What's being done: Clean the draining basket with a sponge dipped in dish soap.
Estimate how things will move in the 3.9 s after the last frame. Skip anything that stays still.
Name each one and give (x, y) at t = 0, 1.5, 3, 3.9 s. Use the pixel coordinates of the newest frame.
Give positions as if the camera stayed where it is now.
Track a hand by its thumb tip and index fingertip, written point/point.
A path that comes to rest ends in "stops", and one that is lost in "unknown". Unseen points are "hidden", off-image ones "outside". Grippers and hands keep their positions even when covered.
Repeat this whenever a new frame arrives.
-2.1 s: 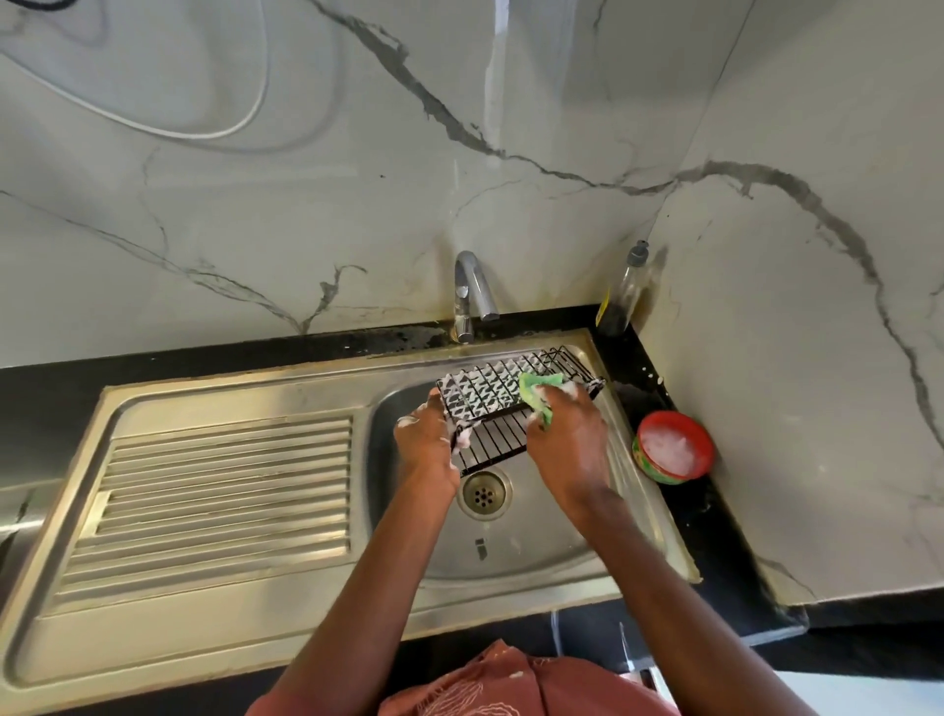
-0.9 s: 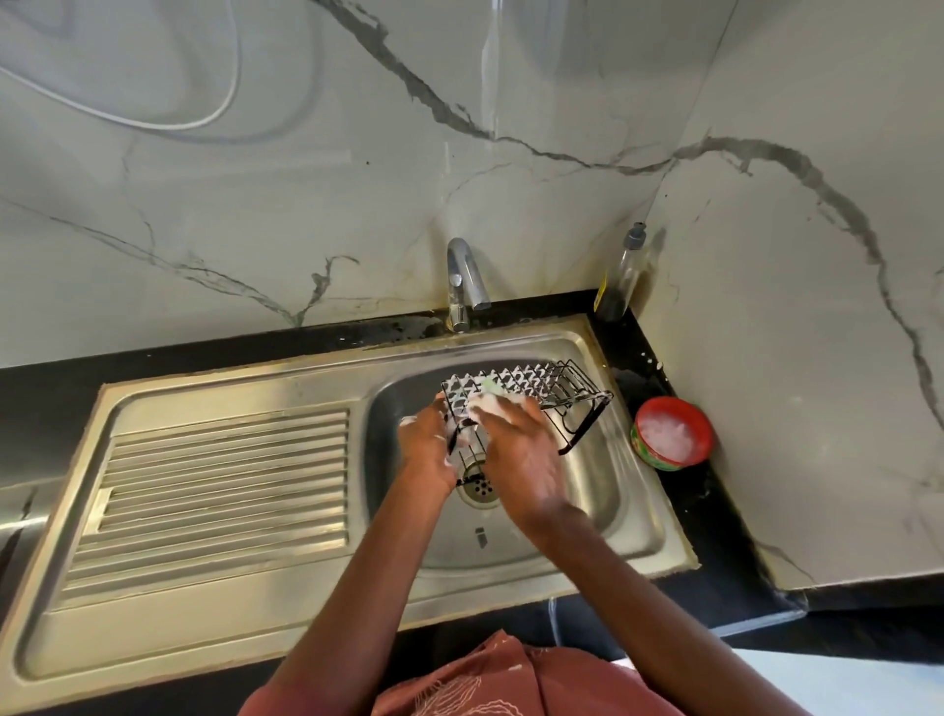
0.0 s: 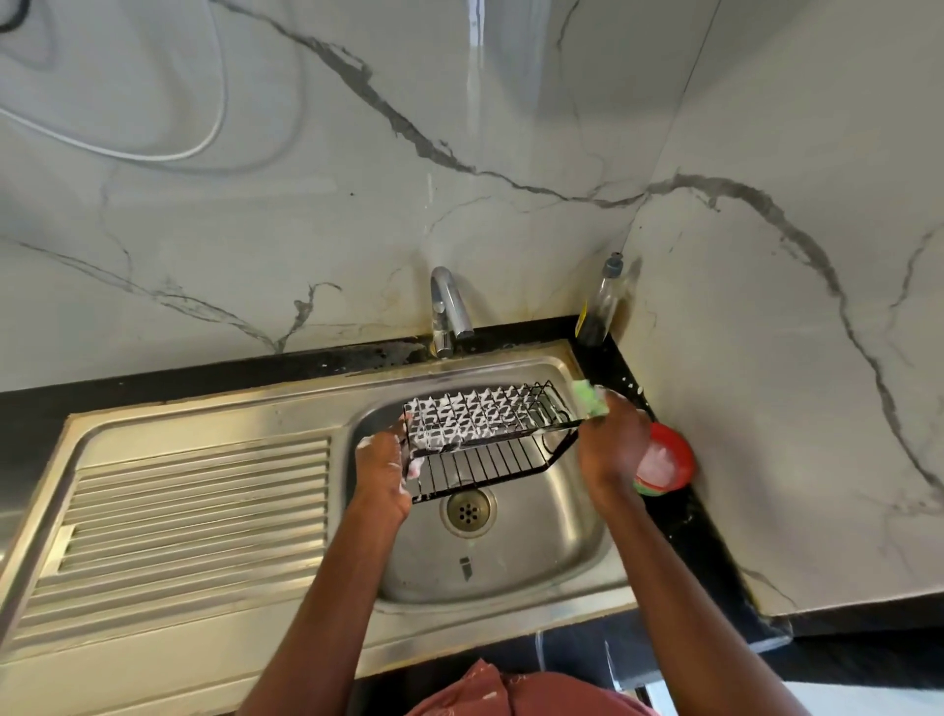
black wire draining basket: (487, 437) (506, 503) (492, 470) (487, 462)
green soapy sponge: (588, 399) (464, 422) (504, 412) (520, 406)
left hand: (403, 429)/(411, 427) (429, 384)/(464, 426) (450, 410)/(438, 411) (437, 405)/(421, 413)
right hand: (602, 427)/(599, 394) (489, 464)/(461, 437) (541, 432)/(509, 402) (558, 428)/(524, 400)

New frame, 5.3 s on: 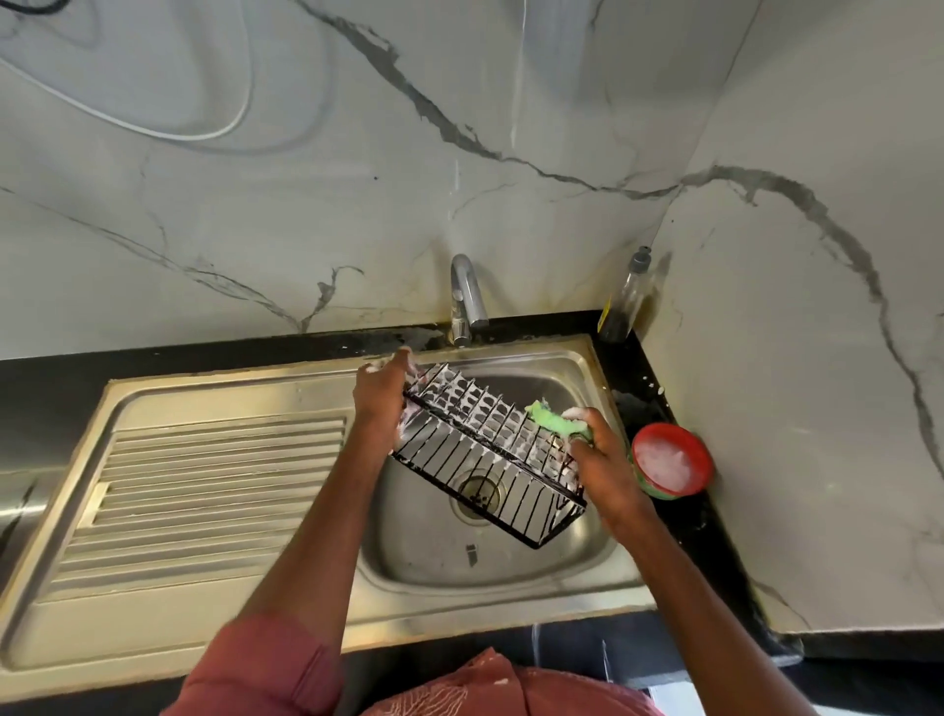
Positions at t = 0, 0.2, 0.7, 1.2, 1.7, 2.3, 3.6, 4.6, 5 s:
black wire draining basket: (488, 452) (482, 431) (487, 403) (495, 415) (486, 436) (496, 453) (489, 474) (486, 445) (480, 429)
green soapy sponge: (556, 421) (535, 403) (533, 374) (521, 400) (469, 422) (500, 387) (460, 391) (486, 379) (518, 413)
left hand: (411, 351)/(416, 369) (393, 354)/(392, 366) (462, 384)/(505, 377) (450, 368)/(505, 381) (438, 373)/(494, 385) (461, 350)/(509, 384) (443, 374)/(498, 386) (442, 363)/(500, 374) (421, 356)/(455, 365)
right hand: (574, 446)/(559, 418) (546, 418)/(534, 399) (531, 388)/(534, 373) (554, 427)/(526, 394) (505, 448)/(467, 423) (509, 416)/(513, 376) (474, 418)/(460, 391) (494, 402)/(482, 376) (542, 445)/(512, 412)

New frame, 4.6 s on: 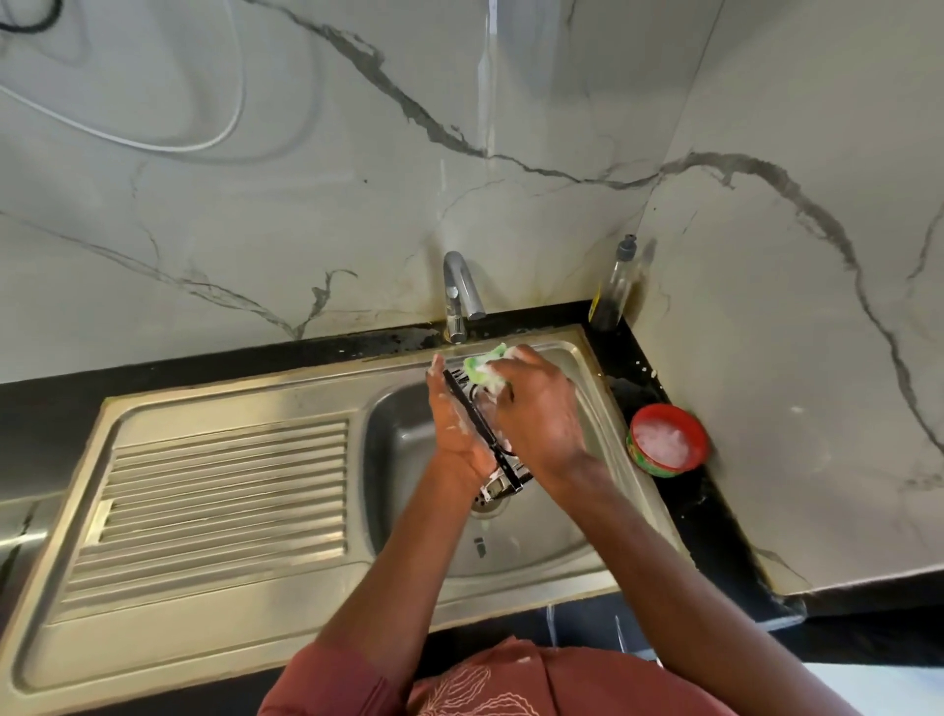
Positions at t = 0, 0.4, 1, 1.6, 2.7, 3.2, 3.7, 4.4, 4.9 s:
black wire draining basket: (491, 434) (484, 420) (489, 434) (488, 421) (506, 424) (511, 401) (510, 401) (505, 410) (509, 430)
green soapy sponge: (488, 369) (520, 400) (474, 379) (513, 392) (547, 393) (550, 382) (545, 372) (528, 380) (520, 387)
left hand: (444, 357)/(500, 366) (422, 352)/(455, 360) (451, 351)/(504, 363) (435, 342)/(481, 369) (430, 360)/(479, 366) (464, 344)/(509, 334) (444, 344)/(496, 334) (445, 357)/(521, 354) (456, 357)/(520, 362)
right hand: (497, 391)/(484, 367) (546, 430)/(515, 400) (498, 401)/(472, 392) (533, 407)/(507, 377) (551, 423)/(539, 383) (569, 413)/(556, 374) (567, 391)/(551, 370) (568, 405)/(535, 383) (539, 416)/(505, 394)

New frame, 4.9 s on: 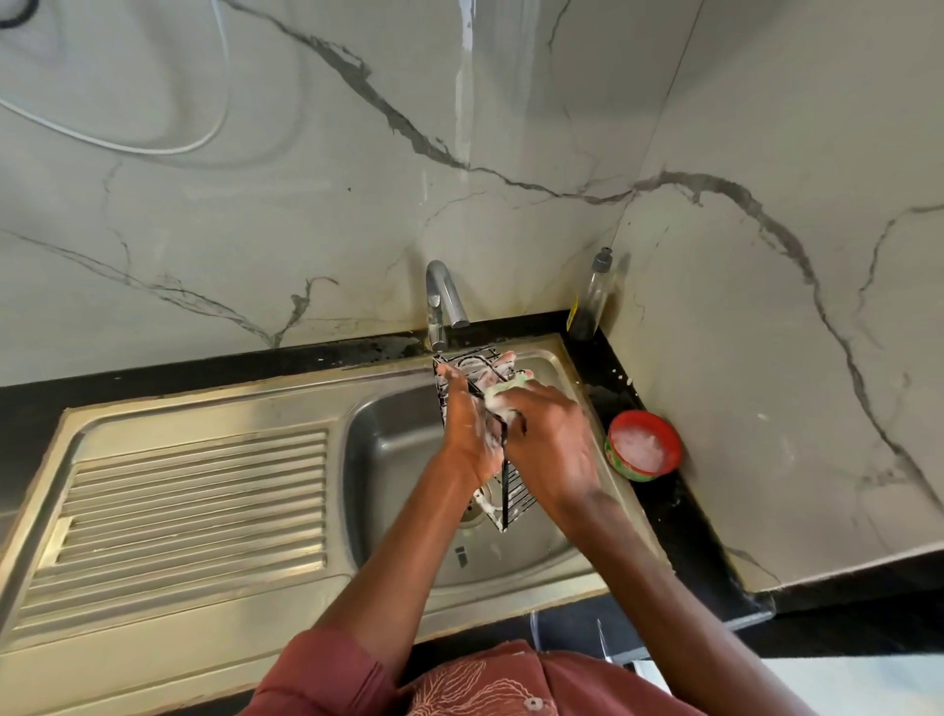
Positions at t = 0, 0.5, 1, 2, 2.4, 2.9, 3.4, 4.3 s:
black wire draining basket: (494, 435) (488, 432) (501, 419) (497, 411) (509, 423) (513, 432) (509, 429) (514, 459)
green soapy sponge: (506, 393) (493, 396) (484, 402) (591, 425) (516, 376) (545, 373) (500, 418) (540, 416)
left hand: (442, 363)/(505, 368) (440, 369)/(505, 384) (429, 384)/(475, 366) (425, 406)/(438, 405) (457, 383)/(484, 380) (460, 368)/(496, 378) (450, 383)/(488, 392) (476, 345)/(483, 372)
right hand: (524, 420)/(492, 400) (513, 431)/(493, 393) (502, 431)/(486, 405) (601, 463)/(592, 427) (529, 407)/(525, 362) (561, 401)/(554, 373) (515, 453)/(505, 437) (530, 419)/(540, 395)

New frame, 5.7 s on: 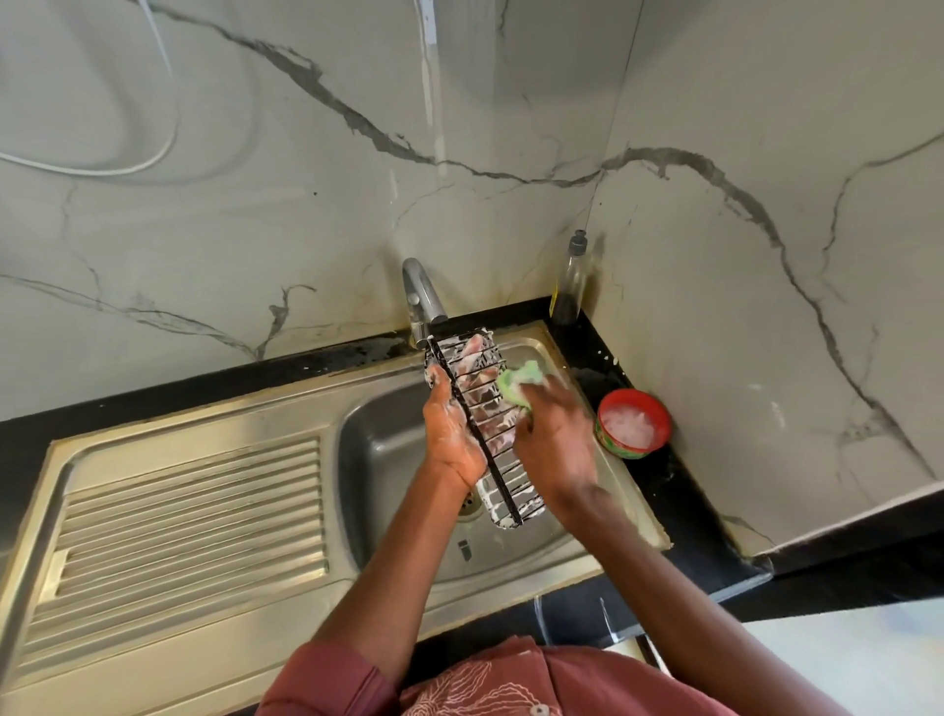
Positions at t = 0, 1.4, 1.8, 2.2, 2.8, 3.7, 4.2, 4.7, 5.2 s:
black wire draining basket: (487, 428) (446, 421) (476, 438) (502, 429) (479, 429) (454, 435) (463, 431) (486, 459) (474, 442)
green soapy sponge: (521, 384) (469, 448) (537, 404) (531, 381) (472, 403) (528, 411) (526, 405) (538, 403) (549, 346)
left hand: (444, 364)/(488, 359) (396, 373)/(442, 368) (419, 371)/(436, 393) (459, 391)/(510, 394) (438, 384)/(497, 392) (520, 448)/(516, 437) (543, 486)/(516, 453) (414, 384)/(404, 399) (382, 405)/(420, 410)
right hand: (542, 420)/(517, 387) (503, 469)/(474, 447) (540, 429)/(534, 405) (543, 411)/(540, 381) (493, 435)/(475, 416) (516, 393)/(520, 417) (521, 426)/(527, 437) (526, 421)/(543, 439) (541, 368)/(534, 352)

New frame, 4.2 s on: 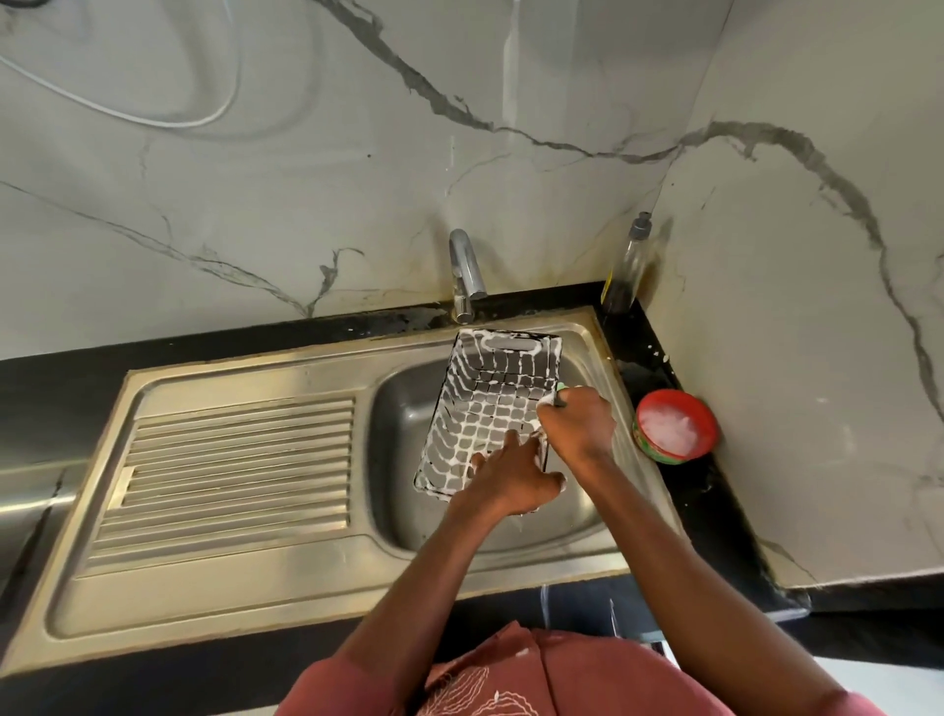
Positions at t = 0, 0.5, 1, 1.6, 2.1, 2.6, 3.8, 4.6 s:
black wire draining basket: (490, 413) (508, 444) (498, 426) (521, 440) (527, 442) (528, 433) (487, 397) (486, 403)
green soapy sponge: (558, 396) (570, 395) (589, 338) (462, 382) (461, 382) (461, 392) (444, 414) (451, 422)
left hand: (564, 480)/(542, 442) (443, 360)/(435, 374) (411, 378)/(449, 386) (445, 367)/(473, 389) (448, 374)/(479, 390) (445, 369)/(480, 387) (397, 347)/(433, 356) (400, 357)/(435, 368)
right hand: (549, 416)/(554, 428) (554, 412)/(569, 433) (577, 359)/(571, 342) (475, 404)/(467, 382) (473, 403)/(466, 379) (468, 410)/(461, 391) (450, 431)/(442, 406) (462, 428)/(453, 407)

